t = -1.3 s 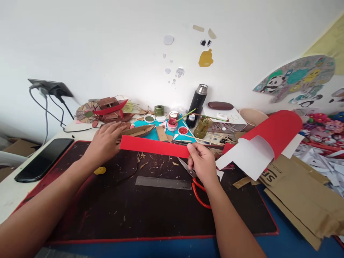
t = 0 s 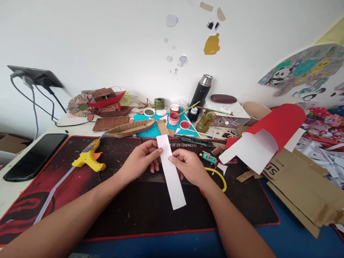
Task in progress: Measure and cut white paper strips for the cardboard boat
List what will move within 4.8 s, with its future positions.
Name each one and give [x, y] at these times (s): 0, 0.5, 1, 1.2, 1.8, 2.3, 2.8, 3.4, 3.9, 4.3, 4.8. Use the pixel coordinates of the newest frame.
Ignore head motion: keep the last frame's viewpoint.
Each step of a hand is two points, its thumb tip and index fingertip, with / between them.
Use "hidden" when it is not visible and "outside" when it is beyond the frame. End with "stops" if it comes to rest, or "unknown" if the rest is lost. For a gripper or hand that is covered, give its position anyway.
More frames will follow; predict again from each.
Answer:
red and white paper strip: [171, 171] [164, 158] [146, 147] [150, 155] [148, 166] [151, 175] [155, 158] [157, 150] [156, 150] [157, 152] [156, 156]
clear plastic ruler: [158, 178] [158, 178] [158, 178] [166, 180] [170, 177] [175, 157] [153, 154] [156, 146] [156, 146] [157, 149] [157, 153]
left hand: [167, 149]/[160, 150] [160, 141]/[155, 143] [140, 129]/[136, 132] [147, 136]/[143, 138] [150, 141]/[143, 146] [154, 153]/[148, 153] [153, 145]/[152, 142] [151, 139]/[151, 139] [151, 138]/[150, 140] [150, 139]/[151, 142] [148, 138]/[151, 142]
right hand: [167, 158]/[169, 161] [163, 159]/[166, 166] [165, 184]/[169, 175] [173, 183]/[174, 176] [179, 180]/[182, 176] [179, 164]/[187, 168] [155, 155]/[159, 157] [165, 153]/[166, 156] [167, 148]/[167, 152] [165, 151]/[170, 161] [163, 153]/[173, 165]

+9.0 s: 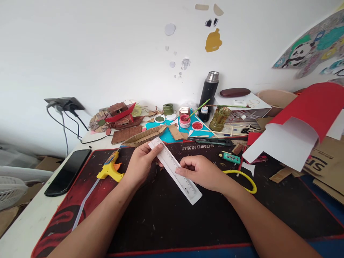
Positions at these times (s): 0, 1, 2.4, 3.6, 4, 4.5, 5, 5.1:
red and white paper strip: [175, 170] [176, 169] [169, 164] [155, 150] [158, 154] [161, 158] [166, 163] [165, 163]
clear plastic ruler: [174, 168] [175, 167] [169, 162] [154, 149] [158, 152] [160, 155] [165, 161] [164, 160]
left hand: [167, 145]/[165, 149] [165, 142]/[167, 147] [162, 142]/[161, 143] [144, 133]/[144, 132] [148, 134]/[148, 135] [151, 137]/[152, 138] [155, 139]/[157, 143] [155, 138]/[157, 142]
right hand: [175, 171]/[183, 177] [175, 168]/[183, 174] [173, 165]/[180, 170] [229, 168]/[228, 169] [243, 169]/[238, 169] [232, 164]/[233, 162] [196, 155]/[200, 156] [194, 160]/[197, 162]

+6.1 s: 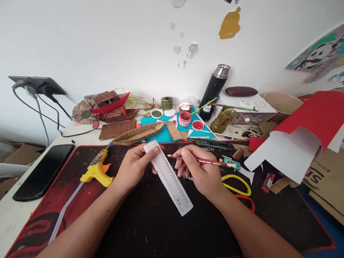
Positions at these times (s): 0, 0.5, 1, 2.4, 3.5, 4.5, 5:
red and white paper strip: [168, 177] [168, 179] [169, 180] [167, 177] [168, 178] [172, 169] [164, 162]
clear plastic ruler: [167, 175] [168, 177] [169, 178] [167, 175] [167, 174] [172, 168] [165, 160]
red pencil: [199, 161] [199, 161] [199, 161] [201, 157] [185, 163] [185, 160] [188, 163]
left hand: [161, 147]/[163, 151] [163, 148]/[165, 153] [163, 149]/[165, 153] [161, 146]/[162, 151] [156, 145]/[160, 146] [167, 155]/[168, 157] [160, 148]/[161, 151]
right hand: [181, 149]/[173, 159] [178, 150]/[172, 161] [178, 151]/[172, 162] [180, 146]/[174, 152] [162, 168]/[163, 173] [165, 162]/[169, 169] [164, 164]/[167, 169]

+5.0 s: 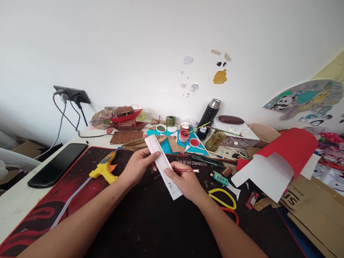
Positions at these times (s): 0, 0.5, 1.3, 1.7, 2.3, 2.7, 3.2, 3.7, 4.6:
red and white paper strip: [163, 166] [164, 164] [156, 151] [154, 149] [151, 154] [157, 163] [143, 157] [163, 161] [157, 165]
clear plastic ruler: [164, 165] [165, 162] [179, 150] [178, 152] [176, 152] [173, 152] [186, 145] [172, 160] [162, 161]
red pencil: [183, 170] [184, 169] [198, 162] [195, 162] [193, 160] [194, 162] [204, 160] [188, 167] [185, 172]
left hand: [163, 153]/[162, 157] [166, 157]/[165, 160] [155, 146]/[154, 145] [154, 145]/[152, 143] [139, 135]/[135, 123] [158, 155]/[161, 151] [155, 146]/[150, 146] [164, 150]/[161, 144] [160, 148]/[158, 145]
right hand: [164, 168]/[165, 174] [166, 166]/[164, 173] [180, 153]/[176, 159] [176, 156]/[177, 163] [174, 160]/[177, 164] [175, 163]/[177, 167] [184, 152]/[182, 159] [168, 165]/[171, 171] [165, 167]/[169, 176]

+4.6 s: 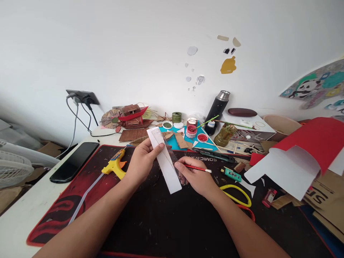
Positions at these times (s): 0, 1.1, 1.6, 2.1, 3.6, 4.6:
red and white paper strip: [164, 161] [166, 162] [166, 163] [167, 163] [167, 164] [171, 171]
clear plastic ruler: [169, 156] [167, 160] [167, 161] [167, 161] [167, 162] [171, 168]
red pencil: [193, 167] [192, 173] [193, 174] [193, 174] [191, 177] [205, 165]
left hand: [167, 143]/[165, 140] [166, 142]/[165, 140] [165, 142]/[165, 141] [164, 142]/[166, 141] [166, 142]/[166, 146] [172, 148]/[170, 150]
right hand: [173, 163]/[177, 172] [171, 168]/[178, 178] [170, 170]/[177, 179] [170, 169]/[178, 179] [168, 172]/[175, 181] [190, 152]/[182, 158]

